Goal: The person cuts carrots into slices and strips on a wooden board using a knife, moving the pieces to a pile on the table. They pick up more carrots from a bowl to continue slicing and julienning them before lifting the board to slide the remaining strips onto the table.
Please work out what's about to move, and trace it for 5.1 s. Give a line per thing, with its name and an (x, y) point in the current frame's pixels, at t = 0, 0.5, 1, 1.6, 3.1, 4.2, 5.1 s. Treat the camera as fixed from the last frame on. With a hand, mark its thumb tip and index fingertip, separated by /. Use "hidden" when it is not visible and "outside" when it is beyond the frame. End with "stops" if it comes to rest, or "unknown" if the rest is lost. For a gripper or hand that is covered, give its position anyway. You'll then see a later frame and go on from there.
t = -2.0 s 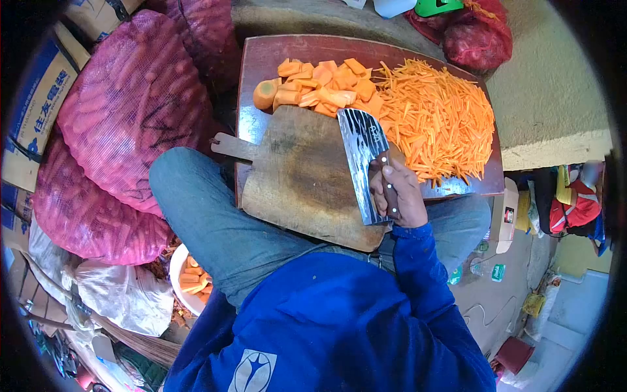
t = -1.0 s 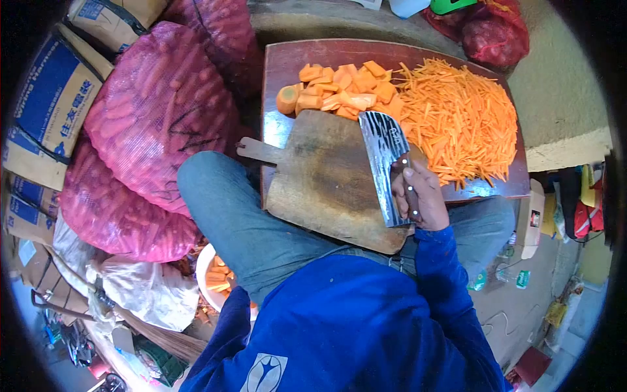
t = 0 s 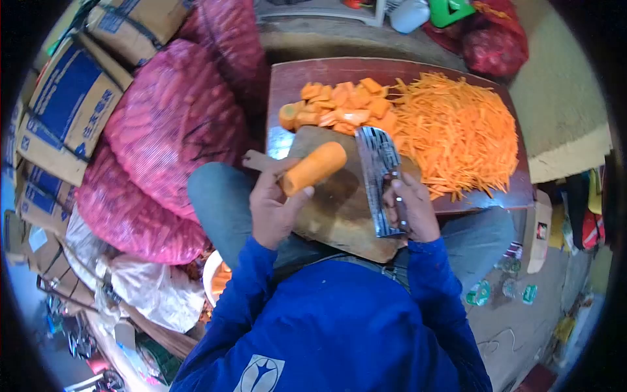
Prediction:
cleaver with wooden handle: (382, 178) (393, 174) (342, 183) (348, 176) (344, 181) (341, 182) (350, 191)
thick peeled carrot: (313, 168) (344, 176) (345, 180) (346, 180) (347, 182) (346, 181) (344, 175)
left hand: (309, 190)/(295, 162) (327, 201)/(322, 176) (328, 206)/(322, 181) (328, 207)/(323, 180) (329, 207)/(324, 184) (336, 200)/(321, 160) (347, 207)/(328, 158)
right hand: (396, 179)/(387, 177) (401, 192)/(393, 187) (354, 222)/(354, 196) (360, 212)/(361, 190) (356, 221)/(358, 198) (354, 227)/(358, 199) (356, 223)/(362, 196)

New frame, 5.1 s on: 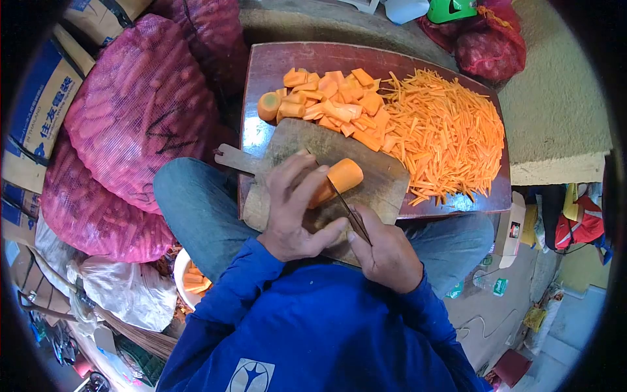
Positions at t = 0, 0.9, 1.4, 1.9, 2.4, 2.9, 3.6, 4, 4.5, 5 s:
cleaver with wooden handle: (342, 201) (329, 181) (364, 143) (381, 146) (374, 148) (374, 148) (373, 148) (372, 147) (371, 148) (355, 179)
thick peeled carrot: (335, 182) (330, 170) (333, 168) (305, 121) (274, 76) stops
short carrot chunk: hidden hidden (317, 183) (293, 138) (265, 104) (248, 83) (250, 91) (242, 95) (256, 90) (257, 92)
left hand: (339, 219)/(324, 168) (329, 193)/(310, 144) (331, 197)/(320, 156) (303, 137)/(299, 106) (275, 78)/(274, 69) (254, 75)/(248, 70) (244, 95)/(242, 84) (240, 103)/(239, 88) (249, 105)/(246, 79) (147, 221)/(142, 206)
right hand: (348, 236)/(354, 206) (331, 206)/(342, 190) (376, 192)/(375, 170) (387, 180)/(387, 182) (379, 183)/(377, 179) (379, 183)/(378, 178) (379, 183)/(376, 175) (379, 183)/(374, 170) (377, 187)/(375, 177) (373, 214)/(366, 185)

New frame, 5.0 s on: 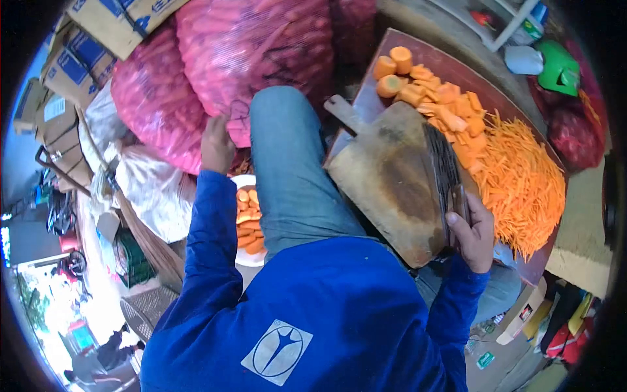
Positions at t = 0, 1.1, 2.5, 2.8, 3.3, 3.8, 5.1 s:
cleaver with wooden handle: (446, 178) (428, 178) (459, 218) (438, 204) (441, 206) (439, 199) (434, 162)
small peeled carrot: hidden hidden (429, 187) (433, 186) (439, 184) (436, 181) (428, 160)
left hand: (225, 130)/(227, 114) (262, 196)/(259, 189) (411, 198)/(423, 180) (416, 197)/(428, 180) (416, 209)/(448, 180) (413, 196)/(440, 166) (415, 179)/(428, 127)
right hand: (449, 216)/(451, 189) (432, 212)/(435, 195) (448, 256)/(458, 234) (431, 251)/(444, 224) (432, 246)/(445, 220) (431, 234)/(443, 210) (431, 186)/(436, 181)

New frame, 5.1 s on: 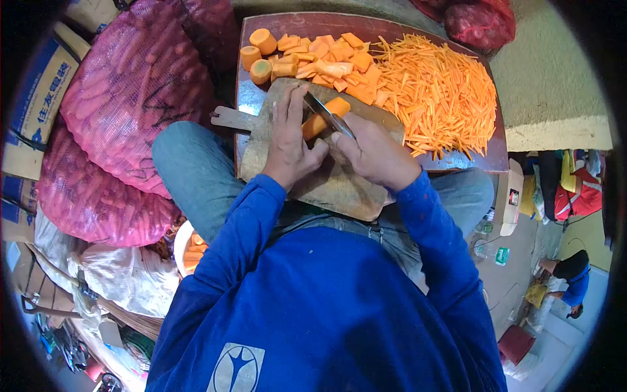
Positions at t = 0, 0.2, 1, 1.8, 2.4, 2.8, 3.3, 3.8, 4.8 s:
cleaver with wooden handle: (328, 117) (328, 116) (327, 119) (387, 92) (373, 106) (369, 108) (368, 108) (367, 109) (360, 115)
small peeled carrot: (325, 118) (326, 117) (331, 121) (341, 113) (307, 18) (304, 26) stops
narrow carrot chunk: hidden hidden (319, 131) (303, 63) (291, 19) (288, 22) (280, 22) (276, 30) (277, 27)
left hand: (322, 141)/(306, 88) (320, 139)/(304, 85) (324, 144)/(306, 92) (336, 132)/(331, 103) (302, 26)/(303, 11) (297, 33)/(302, 19) (280, 34)/(294, 14) (275, 35)/(275, 24) (190, 228)/(184, 216)
right hand: (336, 140)/(342, 132) (334, 137)/(341, 130) (336, 143)/(341, 133) (404, 98)/(391, 102) (382, 109)/(376, 121) (374, 111)/(374, 126) (373, 112)/(370, 124) (371, 114)/(372, 127) (374, 114)/(365, 117)

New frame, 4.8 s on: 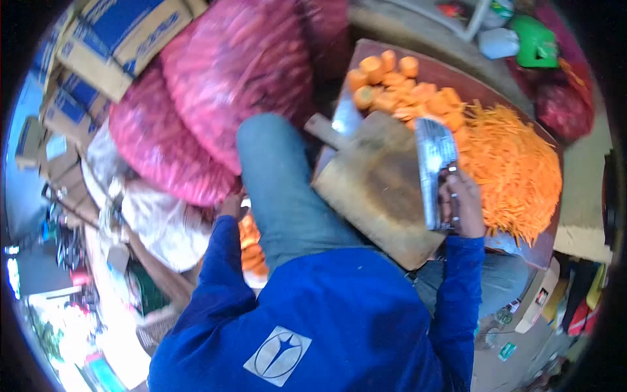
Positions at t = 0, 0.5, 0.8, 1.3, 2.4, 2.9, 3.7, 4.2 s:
cleaver with wooden handle: (438, 171) (439, 170) (440, 170) (440, 168) (439, 172) (441, 171) (448, 218) (450, 198)
long peeled carrot: hidden hidden hidden hidden hidden (204, 190) (403, 174) (404, 179)
left hand: (244, 207)/(243, 195) (270, 242)/(267, 240) (274, 245)/(271, 245) (259, 251)/(255, 236) (238, 239)/(234, 237) (190, 196)/(183, 189) (371, 187)/(369, 164) (377, 197)/(382, 169)
right hand: (451, 175)/(442, 174) (454, 173)/(444, 173) (454, 173)/(443, 173) (454, 175)/(443, 174) (455, 177)/(444, 175) (457, 175)/(445, 173) (442, 245)/(449, 223) (440, 245)/(459, 215)

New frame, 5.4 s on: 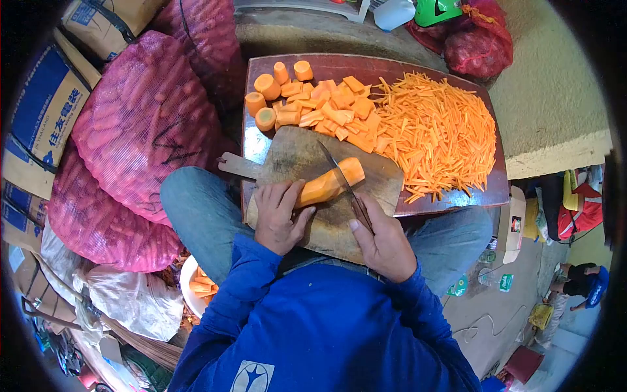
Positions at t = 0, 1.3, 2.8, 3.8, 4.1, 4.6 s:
cleaver with wooden handle: (348, 188) (349, 191) (347, 187) (335, 180) (342, 172) (327, 200)
long peeled carrot: (329, 183) (339, 182) (332, 179) (316, 179) (311, 180) (315, 190)
left hand: (308, 211)/(302, 182) (329, 194)/(340, 154) (332, 198)/(334, 150) (322, 169)/(319, 141) (293, 153)/(293, 127) (307, 197)/(304, 156)
right hand: (353, 225)/(358, 197) (355, 229)/(359, 201) (358, 226)/(362, 202) (343, 202)/(349, 188) (353, 204)/(356, 183) (333, 234)/(335, 213)

